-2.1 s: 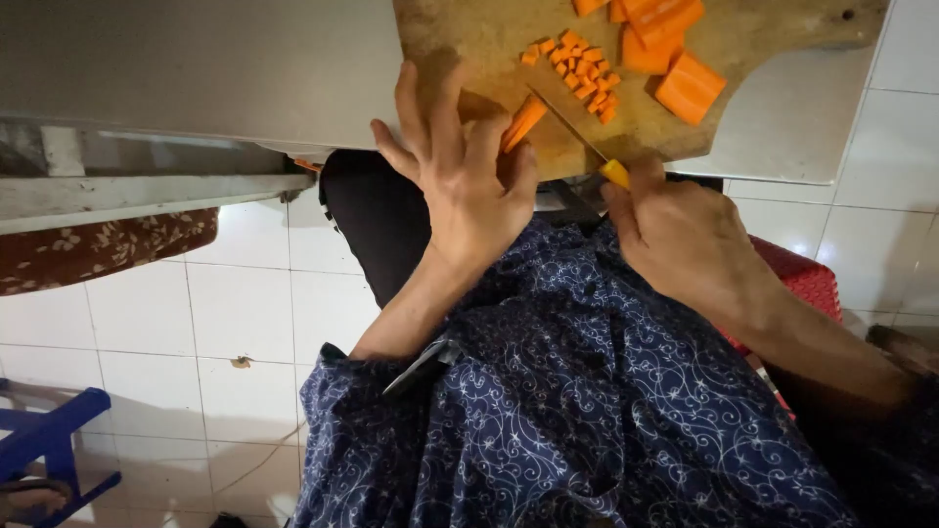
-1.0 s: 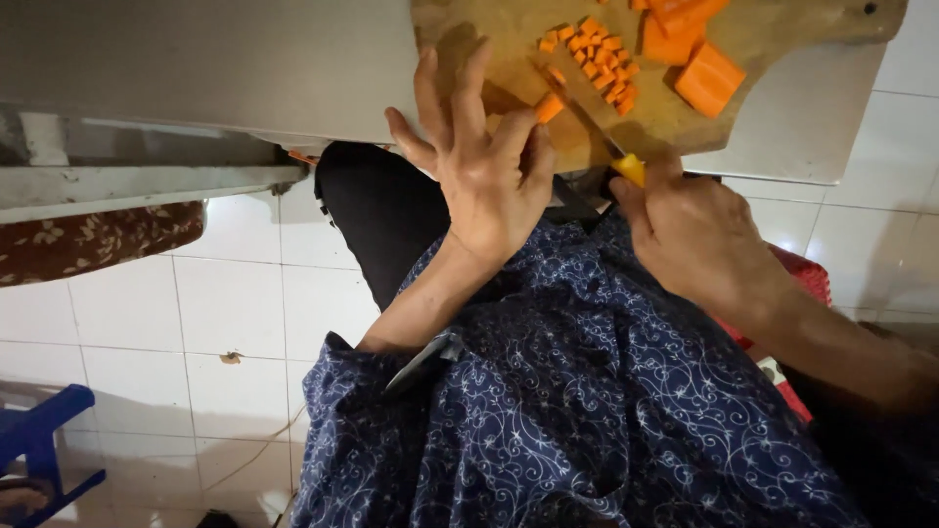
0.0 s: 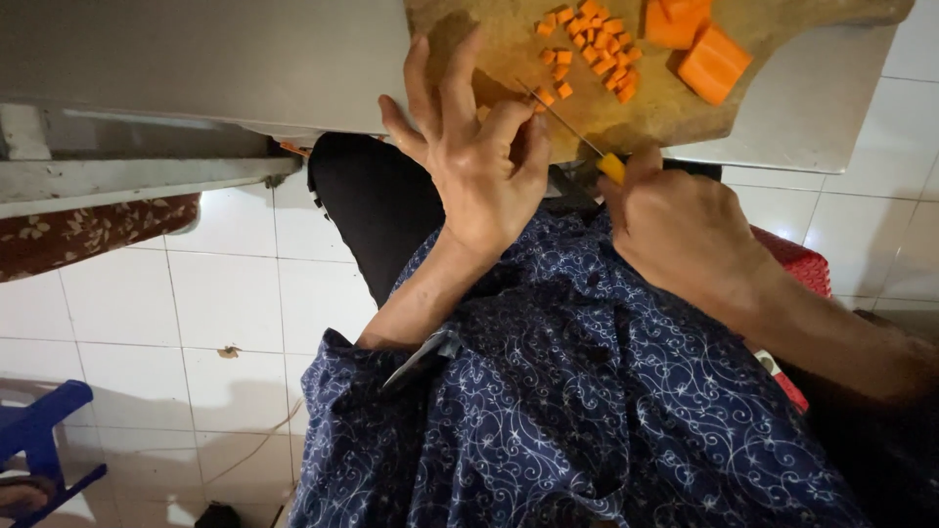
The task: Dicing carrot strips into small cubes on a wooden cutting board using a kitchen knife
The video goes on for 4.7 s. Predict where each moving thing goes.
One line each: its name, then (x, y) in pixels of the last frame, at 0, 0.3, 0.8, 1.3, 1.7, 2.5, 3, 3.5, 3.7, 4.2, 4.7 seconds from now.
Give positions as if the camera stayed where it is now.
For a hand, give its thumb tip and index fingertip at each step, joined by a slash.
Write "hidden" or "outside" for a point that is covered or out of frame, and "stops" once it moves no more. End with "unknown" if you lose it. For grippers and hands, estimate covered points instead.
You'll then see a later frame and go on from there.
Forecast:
yellow-handled kitchen knife: (582, 139) (585, 129) (576, 150) (573, 148) (562, 152) (561, 153) (601, 113) (597, 133) (618, 90) (621, 109) hidden
flat carrot slab: (713, 65) (713, 65) (713, 65) (713, 65) (713, 65) (713, 65) (713, 65) (713, 65) (713, 65) (713, 65) (759, 29)
left hand: (535, 117)/(524, 134) (535, 137)/(510, 121) (523, 130)/(519, 135) (526, 127)/(518, 133) (529, 127)/(519, 139) (521, 132)/(519, 152) (525, 95)/(520, 116) (518, 64)/(532, 58) (491, 70)/(531, 42) (530, 84)/(570, 21) (747, 55)/(736, 17)
right hand: (600, 189)/(638, 189) (603, 181)/(623, 160) (588, 196)/(630, 205) (596, 197)/(626, 203) (583, 201)/(619, 210) (583, 199)/(617, 204) (621, 165)/(621, 129) (630, 180)/(638, 193) (650, 141)/(643, 109) (653, 157)/(652, 144) (685, 134)/(720, 95)

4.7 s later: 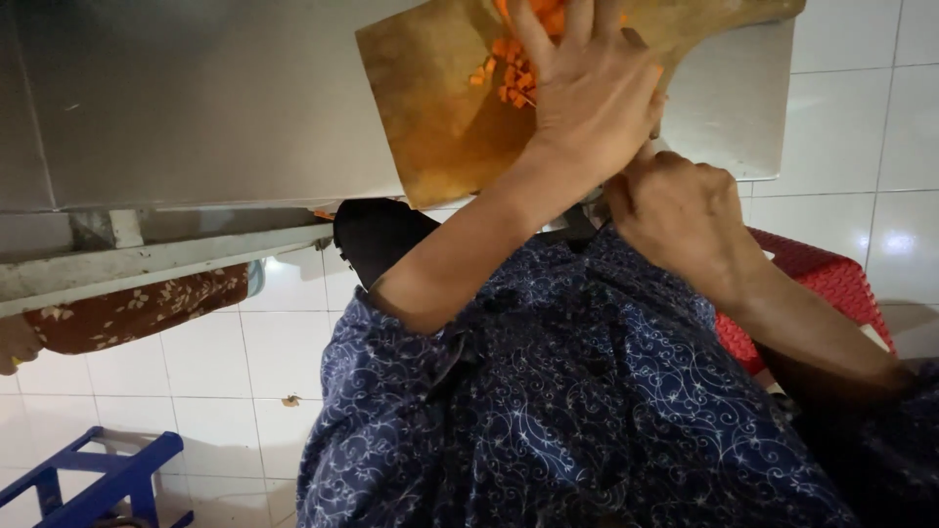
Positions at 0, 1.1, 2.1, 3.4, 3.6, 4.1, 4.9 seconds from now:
yellow-handled kitchen knife: hidden (548, 133) (559, 145) (526, 164) stops
flat carrot slab: (657, 73) (447, 117) hidden (478, 140) stops
left hand: (654, 96)/(631, 69) (430, 113)/(424, 132) (541, 124)/(532, 76) (489, 161)/(461, 135) (490, 158)/(464, 134) (498, 146)/(468, 134) (496, 145)/(463, 136)
right hand: (613, 167)/(640, 130) (591, 171)/(617, 155) (576, 170)/(599, 148) (552, 213)/(575, 196) (551, 211)/(575, 194) (554, 209)/(580, 203) (548, 210)/(583, 194)

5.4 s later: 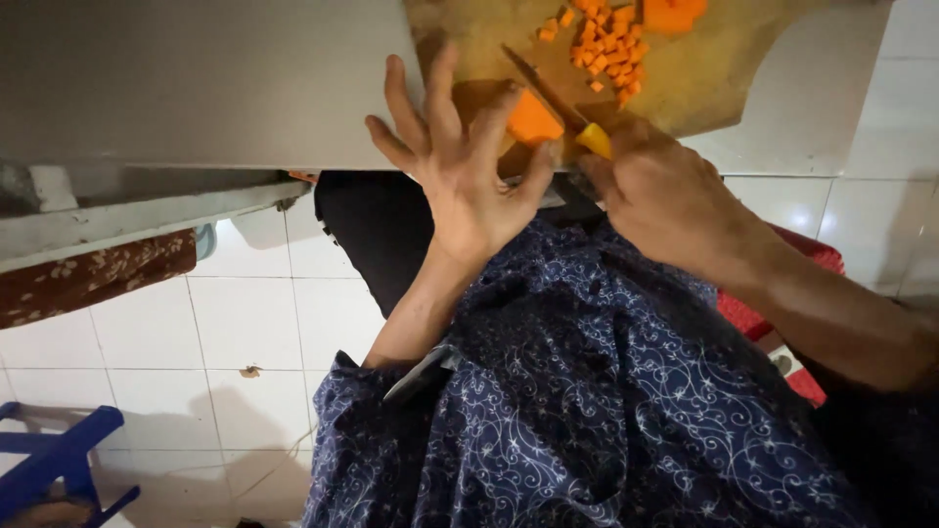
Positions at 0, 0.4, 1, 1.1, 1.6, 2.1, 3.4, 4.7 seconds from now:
yellow-handled kitchen knife: (566, 111) (577, 146) (579, 148) (577, 145) (585, 135) (578, 145) (571, 120) (608, 104)
left hand: (546, 135)/(517, 98) (546, 132)/(507, 104) (549, 132)/(499, 120) (550, 130)/(506, 118) (555, 124)/(512, 115) (551, 132)/(517, 116) (542, 137)/(509, 107) (521, 147)/(535, 34)
right hand: (583, 159)/(572, 119) (593, 197)/(630, 196) (593, 200)/(643, 179) (588, 196)/(642, 190) (601, 187)/(625, 171) (600, 191)/(634, 173) (585, 178)/(592, 141) (626, 163)/(653, 159)

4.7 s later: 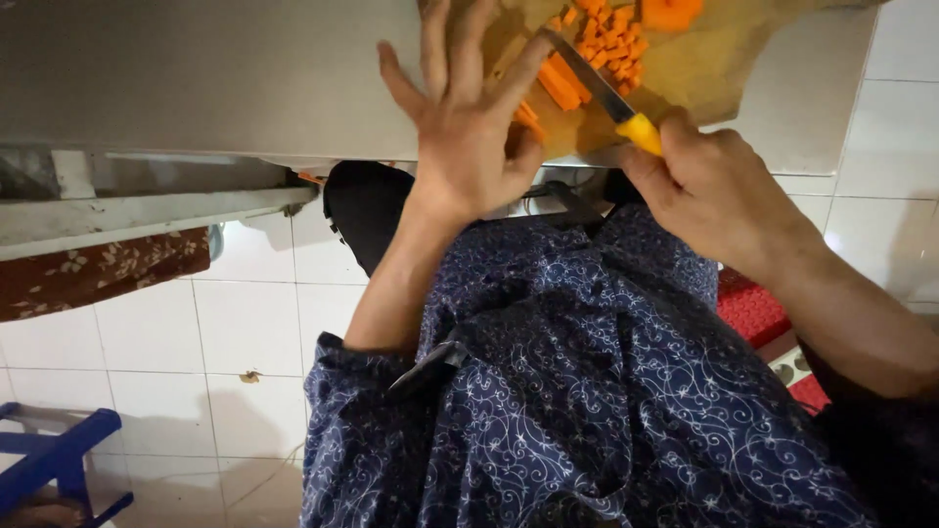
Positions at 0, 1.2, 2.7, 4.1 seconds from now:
yellow-handled kitchen knife: (610, 101) (627, 137) (600, 155) (608, 130)
bunch of carrot strips: (528, 122) (557, 123) (524, 121) (535, 117)
left hand: (527, 143)/(542, 34) (543, 131)/(545, 119) (525, 127)/(515, 120) (526, 138)/(524, 135)
right hand: (627, 157)/(653, 155) (651, 186)/(680, 185) (633, 202)/(651, 186) (635, 179)/(647, 183)

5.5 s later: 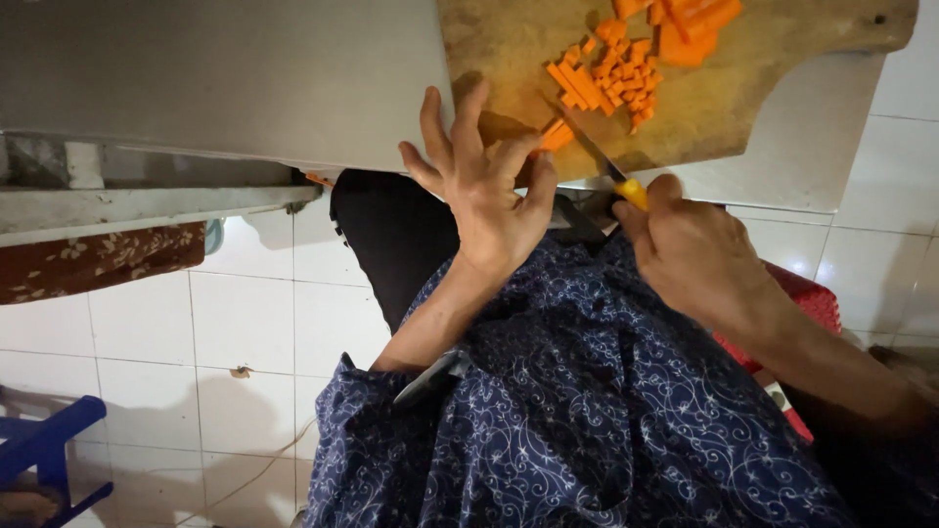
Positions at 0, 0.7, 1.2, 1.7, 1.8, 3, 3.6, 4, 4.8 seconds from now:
yellow-handled kitchen knife: (605, 161) (605, 147) (594, 174) (591, 175) (587, 176) (582, 182) (609, 145) (664, 139) (607, 194)
bunch of carrot strips: (553, 136) (547, 142) (547, 140) (546, 141) (543, 142) (535, 148) hidden hidden hidden
bunch of carrot strips: (580, 87) (580, 87) (580, 87) (580, 87) (580, 87) (580, 87) (580, 87) (586, 80) (594, 72)
left hand: (542, 154)/(541, 151) (541, 155)/(543, 145) (545, 154)/(545, 144) (542, 155)/(542, 150) (543, 154)/(545, 146) (537, 154)/(531, 159) (557, 144)/(546, 159) (543, 85)/(612, 61) (545, 63)/(598, 59)
right hand: (620, 210)/(655, 213) (616, 197)/(641, 181) (608, 225)/(643, 228) (606, 222)/(641, 205) (605, 224)/(642, 223) (598, 227)/(638, 231) (624, 198)/(620, 159) (668, 189)/(704, 209) (644, 242)/(645, 247)

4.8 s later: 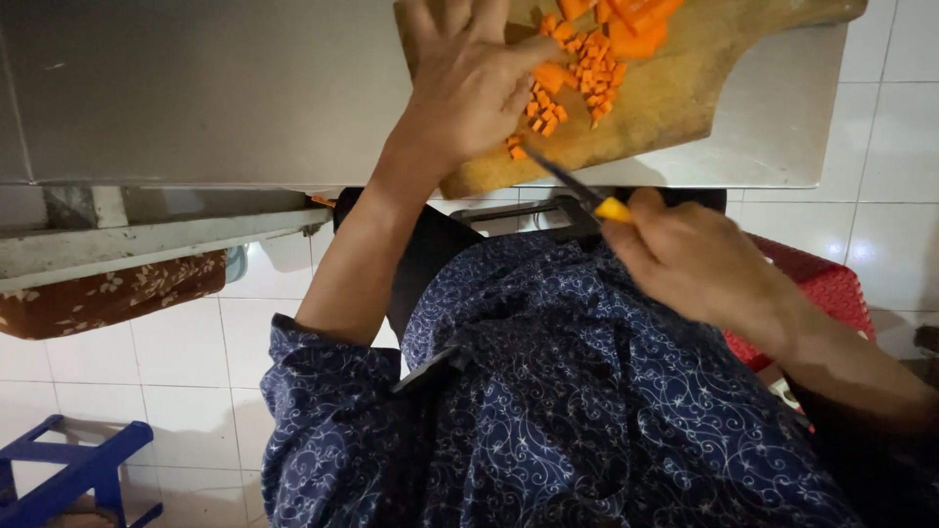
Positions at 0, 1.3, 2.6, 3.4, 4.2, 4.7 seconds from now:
yellow-handled kitchen knife: (580, 189) (580, 126) (576, 134) (586, 128) stops
bunch of carrot strips: (549, 75) (496, 119) (501, 118) (508, 114) (506, 122) (506, 122)
single carrot strip: hidden (494, 106) (499, 107) (506, 101) (490, 72) (478, 84)
left hand: (507, 71)/(557, 62) (444, 148)/(450, 151) (466, 141)/(473, 142) (486, 106)/(476, 126) (480, 81)/(469, 107) (469, 130)/(452, 126)
right hand: (617, 233)/(623, 238) (601, 171)/(640, 143) (594, 178)/(627, 173) (604, 170)/(632, 176) (605, 168)/(633, 167) (602, 167)/(630, 166)

